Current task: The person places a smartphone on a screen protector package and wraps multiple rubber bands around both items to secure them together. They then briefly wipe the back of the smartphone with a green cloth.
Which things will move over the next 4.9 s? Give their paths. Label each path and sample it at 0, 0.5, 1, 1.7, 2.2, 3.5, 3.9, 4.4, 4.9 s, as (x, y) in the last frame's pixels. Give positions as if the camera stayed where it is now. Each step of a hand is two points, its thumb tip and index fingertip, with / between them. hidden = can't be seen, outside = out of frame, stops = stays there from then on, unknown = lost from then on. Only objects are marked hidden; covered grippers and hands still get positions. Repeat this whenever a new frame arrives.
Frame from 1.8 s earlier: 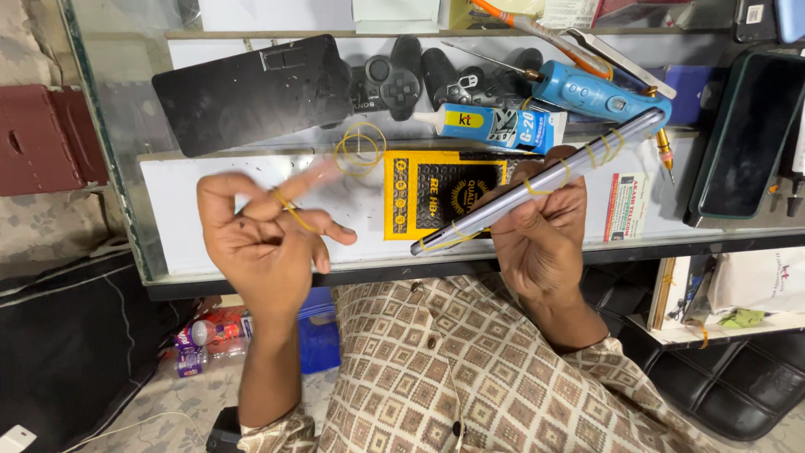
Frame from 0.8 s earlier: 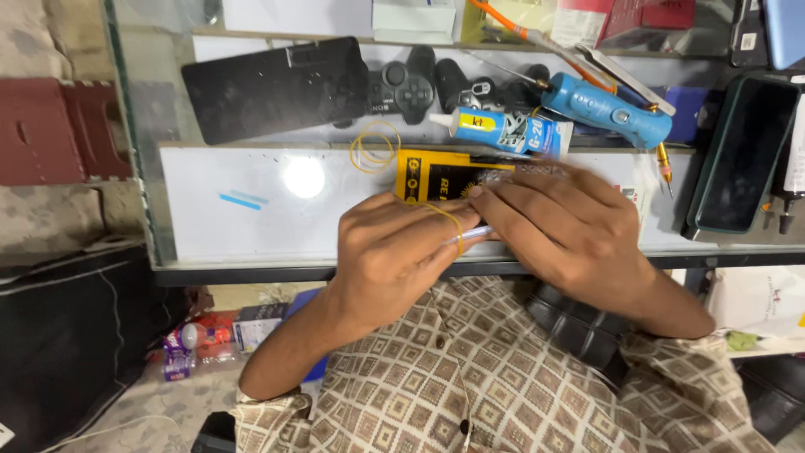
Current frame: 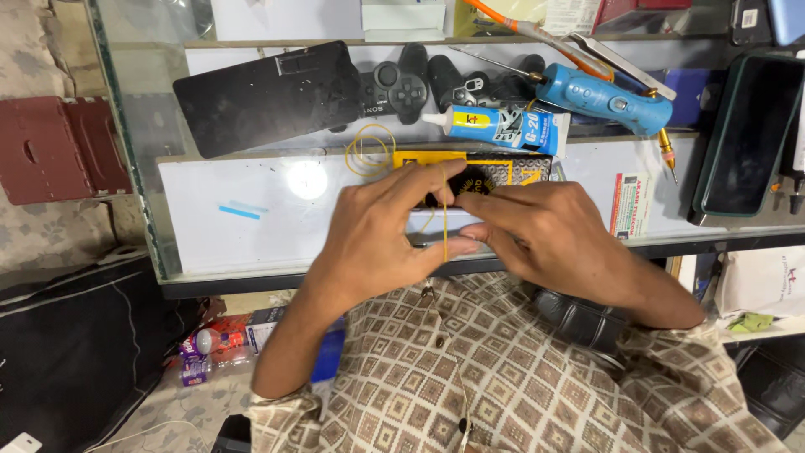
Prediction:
light blue smartphone: (459, 224) (470, 178) (497, 132) (478, 137) (474, 143) (490, 141) (394, 237) (414, 243) (431, 196)
yellow rubber band: (445, 226) (423, 253) (388, 222) (370, 282) (381, 312) (332, 227) (363, 253) (403, 262) (403, 277)
left hand: (469, 244)/(458, 165) (436, 298)/(414, 211) (359, 272)/(327, 276) (271, 435)/(268, 439) (325, 434)/(314, 448) (247, 311)/(203, 189) (410, 289)/(344, 151) (426, 261)/(387, 208) (364, 338)/(385, 300)
right hand: (486, 228)/(464, 199) (489, 177)/(485, 156) (528, 139)/(516, 127) (504, 140)/(482, 123) (498, 141)/(472, 127) (505, 163)/(499, 136) (434, 242)/(437, 214) (423, 254)/(415, 231) (462, 197)/(456, 171)

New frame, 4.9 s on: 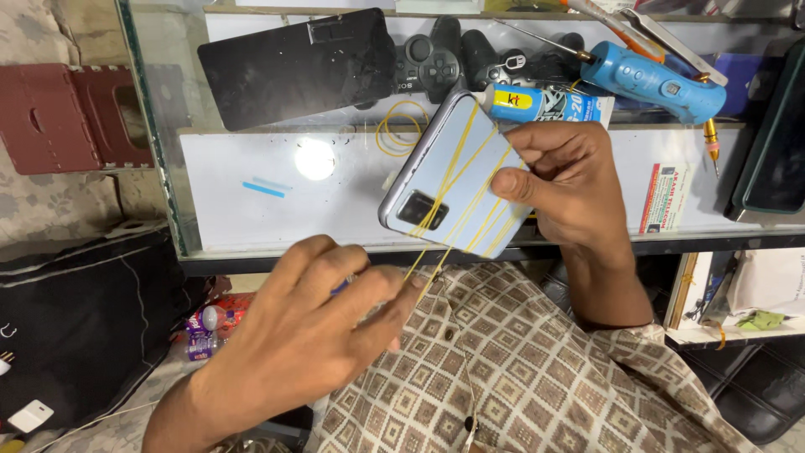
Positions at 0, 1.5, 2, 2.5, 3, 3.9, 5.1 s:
light blue smartphone: (460, 179) (487, 145) (454, 235) (481, 265) (484, 263) (473, 215) (456, 237)
yellow rubber band: (430, 262) (397, 211) (401, 266) (477, 266) hidden hidden hidden
left hand: (387, 322)/(411, 285) (369, 245)/(332, 158) (441, 330)/(398, 205) (491, 288)/(477, 236) (477, 293)/(456, 245) (432, 289)/(412, 302) (441, 285)/(414, 264)
right hand: (495, 180)/(487, 153) (515, 167)/(522, 133) (502, 242)/(515, 204) (505, 291)/(481, 259) (491, 272)/(510, 265) (496, 215)/(530, 184) (480, 236)/(469, 182)

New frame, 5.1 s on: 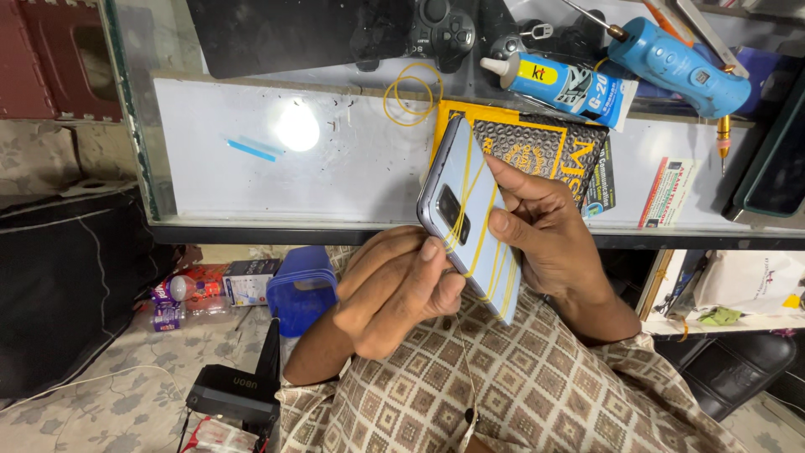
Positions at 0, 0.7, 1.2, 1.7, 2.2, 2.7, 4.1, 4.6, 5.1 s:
light blue smartphone: (472, 216) (584, 169) (531, 189) (520, 187) (522, 203) (572, 178) outside outside outside
yellow rubber band: (409, 101) (409, 101) (393, 133) (451, 143) (543, 170) (497, 205) (464, 257) (351, 281) (283, 52)
left hand: (458, 268)/(431, 243) (410, 167)/(416, 140) (412, 141)/(407, 136) (464, 134)/(475, 74) (553, 210)/(558, 109) (534, 260)/(499, 193) (467, 392)/(502, 337) (404, 394)/outside (214, 57)/outside
right hand: (493, 217)/(482, 159) (607, 188)/(583, 141) (532, 192)/(539, 156) (519, 183)/(534, 139) (510, 200)/(524, 159) (582, 169)/(598, 138) outside outside unknown

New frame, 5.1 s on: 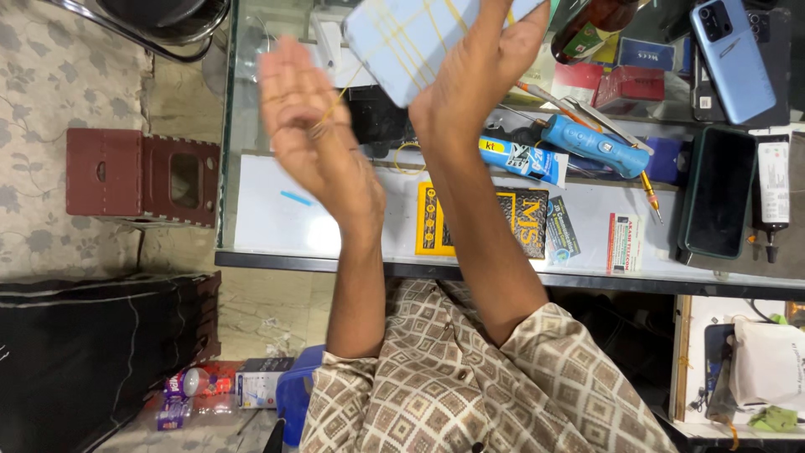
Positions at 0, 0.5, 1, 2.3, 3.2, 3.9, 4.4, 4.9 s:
light blue smartphone: (387, 79) (423, 132) (432, 165) (473, 195) (461, 197) (460, 199) (464, 207) (512, 139)
yellow rubber band: (332, 111) (391, 199) (379, 187) (438, 192) (447, 207) (455, 222) (457, 232) (495, 157)
left hand: (303, 102)/(266, 54) (405, 194)/(390, 143) (404, 168)/(385, 131) (468, 198)/(452, 161) (402, 184)/(404, 173) (405, 79)/(438, 141) (422, 87)/(441, 149) (464, 187)/(454, 142)

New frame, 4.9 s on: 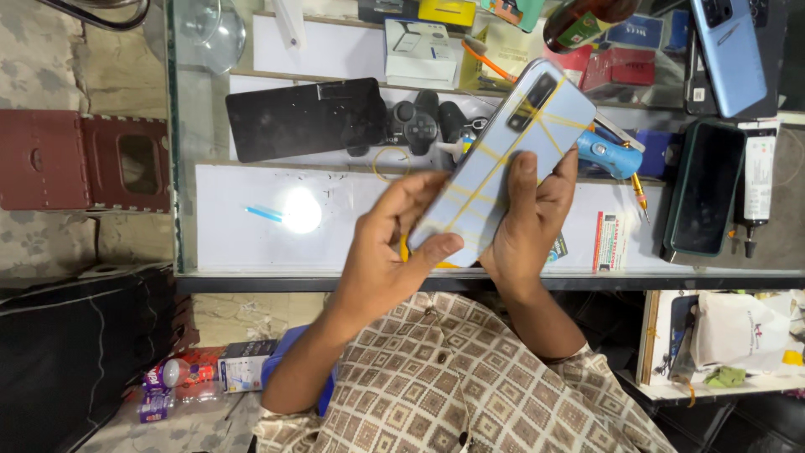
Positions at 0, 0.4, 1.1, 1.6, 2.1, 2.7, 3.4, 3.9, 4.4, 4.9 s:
light blue smartphone: (503, 164) (453, 197) (476, 221) (481, 222) (502, 212) (614, 267) (506, 245) (492, 255) (489, 260) (490, 268)
yellow rubber band: (484, 182) (436, 186) (496, 216) (502, 216) (522, 202) (527, 217) (533, 232) (520, 241) (516, 244) (514, 262)
yellow rubber band: (391, 164) (391, 164) (391, 164) (391, 164) (391, 164) (395, 158) (363, 199) (356, 198) (367, 230) (467, 267)
left hand: (452, 222)/(439, 166) (411, 188)/(385, 136) (445, 205)/(474, 175) (446, 207)/(478, 182) (483, 173)/(501, 148) (394, 169)/(401, 164) (367, 183)/(360, 189) (338, 190)/(332, 195) (380, 222)/(397, 189) (513, 314)/(485, 220)
right hand: (524, 157)/(539, 124) (597, 203)/(526, 174) (476, 245)/(475, 213) (482, 248)/(484, 220) (495, 239)/(500, 205) (628, 278)/(603, 256) (512, 238)/(514, 214) (492, 253)/(498, 230) (485, 258)/(494, 230) (478, 275)/(494, 247)

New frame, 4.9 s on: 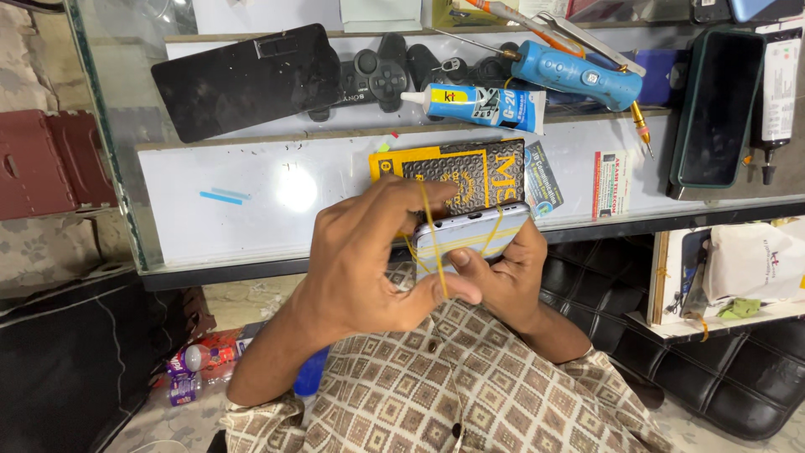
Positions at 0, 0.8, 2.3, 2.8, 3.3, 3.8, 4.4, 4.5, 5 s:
light blue smartphone: (470, 239) (550, 157) hidden hidden (272, 11) (305, 104) (326, 185) (333, 191) (386, 204)
yellow rubber band: (434, 245) (462, 246) (209, 172) (131, 165) (210, 72) (269, 221) (202, 265) (198, 275) (302, 262)
left hand: (484, 296)/(444, 191) (446, 283)/(407, 264) (230, 333)/(118, 343) (88, 280)/outside (200, 125)/(166, 12) (302, 205)/(273, 126) (231, 231)/(226, 143) (235, 232)/(234, 152) (349, 229)/(329, 198)
right hand: (457, 248)/(474, 215) (571, 159)/(600, 120) unknown

